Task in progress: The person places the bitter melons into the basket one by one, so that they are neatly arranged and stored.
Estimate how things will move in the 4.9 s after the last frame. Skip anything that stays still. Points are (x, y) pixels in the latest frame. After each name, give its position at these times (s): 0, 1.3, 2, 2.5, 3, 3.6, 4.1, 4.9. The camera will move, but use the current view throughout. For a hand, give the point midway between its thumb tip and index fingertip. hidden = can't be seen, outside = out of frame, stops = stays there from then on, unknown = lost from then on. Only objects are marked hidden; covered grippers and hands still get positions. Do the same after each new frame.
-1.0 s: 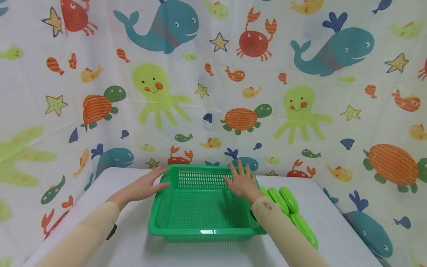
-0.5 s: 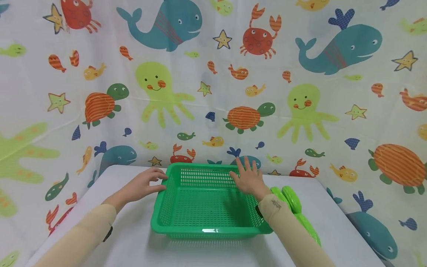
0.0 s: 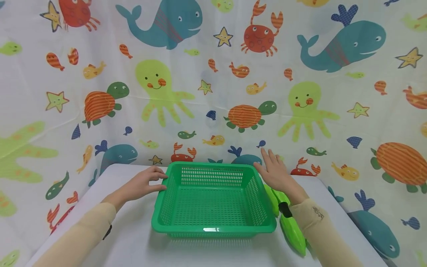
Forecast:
green bitter melon: (309, 230) (309, 230) (309, 231) (309, 233) (312, 217) (284, 188) (248, 167) (202, 172)
right hand: (255, 157) (300, 220) (299, 225) (301, 226) (306, 210) (280, 182) (243, 162) (195, 168)

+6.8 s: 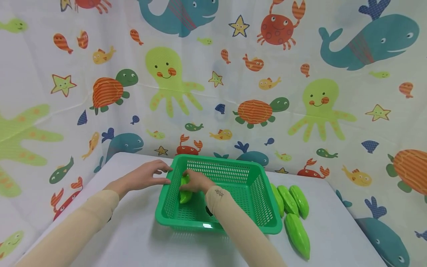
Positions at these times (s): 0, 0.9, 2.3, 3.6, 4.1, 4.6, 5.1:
green bitter melon: (298, 236) (298, 236) (298, 236) (298, 236) (298, 236) (291, 231) (290, 231)
right hand: (177, 183) (176, 179) (201, 170) (290, 194) (292, 216) (287, 225) (285, 228)

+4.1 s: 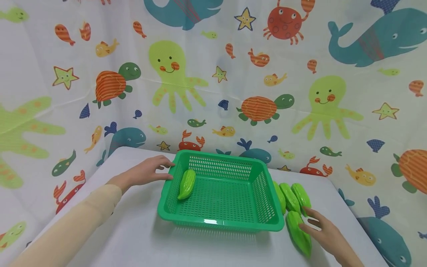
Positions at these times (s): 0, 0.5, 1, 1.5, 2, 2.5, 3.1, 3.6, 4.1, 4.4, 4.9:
green bitter melon: (299, 233) (297, 233) (297, 232) (296, 231) (302, 215) (291, 193) (272, 173) (256, 164) (240, 167) (230, 169) (217, 177)
right hand: (296, 215) (290, 224) (288, 227) (289, 223) (298, 205) (287, 184) (267, 166) (249, 158) (233, 160) (221, 163) (208, 171)

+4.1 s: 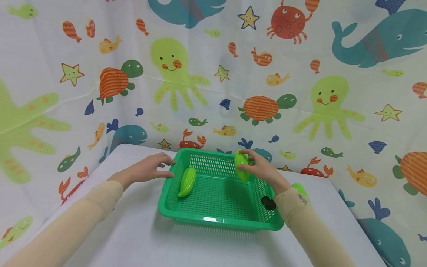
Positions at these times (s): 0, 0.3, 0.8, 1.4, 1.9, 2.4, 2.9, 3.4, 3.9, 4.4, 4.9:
green bitter melon: (242, 166) (231, 168) (218, 176) (209, 183) (203, 185) stops
right hand: (234, 159) (222, 162) (209, 170) (200, 177) (195, 179) (193, 178) (194, 177) (200, 176) (212, 170) (231, 162) (252, 163)

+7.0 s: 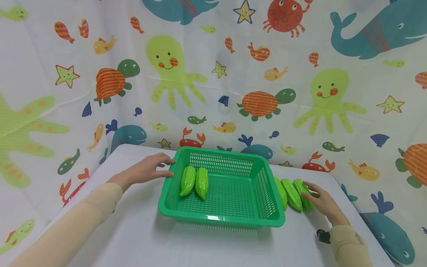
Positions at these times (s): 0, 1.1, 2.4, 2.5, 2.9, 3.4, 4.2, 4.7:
green bitter melon: (303, 194) (303, 194) (300, 171) (298, 168) (285, 163) (268, 160) (248, 165) (240, 171)
right hand: (299, 189) (297, 189) (299, 164) (296, 162) (282, 155) (265, 152) (243, 158) (233, 164)

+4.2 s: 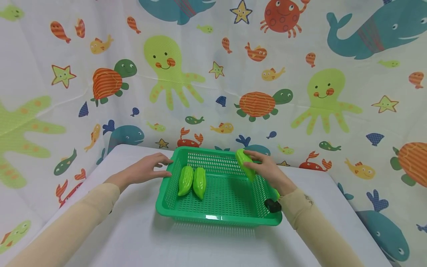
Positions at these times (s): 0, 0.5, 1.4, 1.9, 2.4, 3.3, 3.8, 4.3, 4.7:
green bitter melon: (246, 165) (237, 171) (225, 173) (220, 177) (217, 178) (214, 184) stops
right hand: (240, 158) (231, 164) (218, 168) (213, 171) (209, 173) (206, 178) (207, 176) (220, 170) (238, 157)

